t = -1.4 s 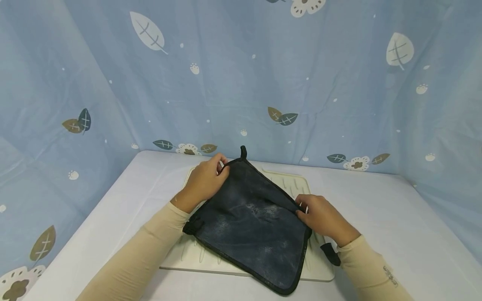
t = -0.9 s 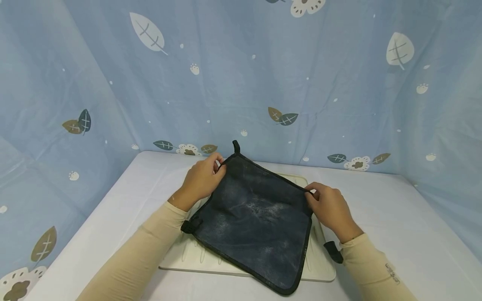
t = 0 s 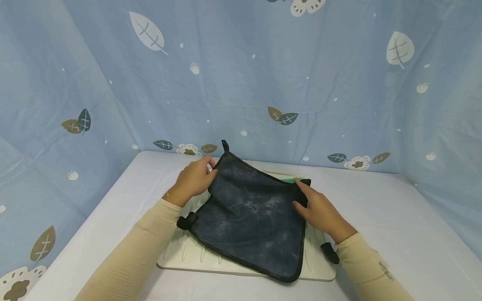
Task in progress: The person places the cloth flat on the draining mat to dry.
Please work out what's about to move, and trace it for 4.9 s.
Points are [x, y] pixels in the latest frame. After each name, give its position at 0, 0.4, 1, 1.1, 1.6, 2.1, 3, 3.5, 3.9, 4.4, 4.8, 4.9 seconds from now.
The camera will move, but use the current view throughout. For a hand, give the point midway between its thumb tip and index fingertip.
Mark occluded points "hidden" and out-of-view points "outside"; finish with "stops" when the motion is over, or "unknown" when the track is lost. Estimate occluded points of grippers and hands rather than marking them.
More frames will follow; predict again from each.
left hand: [214, 170] [210, 181] [207, 186] [207, 186] [209, 185] [209, 186] [209, 186] [207, 182] [206, 182] [206, 183] [206, 179] [207, 178]
right hand: [294, 192] [288, 201] [286, 204] [285, 208] [264, 233] [257, 265] [257, 275] [259, 276] [261, 275] stops

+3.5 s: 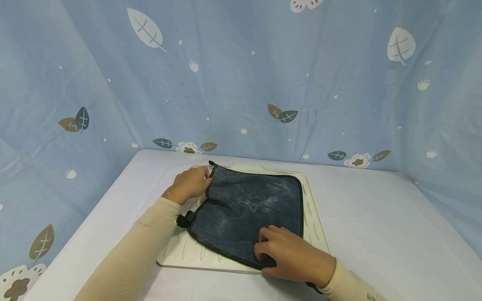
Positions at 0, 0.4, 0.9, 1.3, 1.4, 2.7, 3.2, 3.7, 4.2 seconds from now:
left hand: [206, 181] [205, 181] [205, 181] [206, 178] [206, 176] [242, 224] [236, 241] [233, 242] [225, 258]
right hand: [259, 274] [261, 274] [263, 274] [265, 272] [264, 271] [263, 272] [268, 269] stops

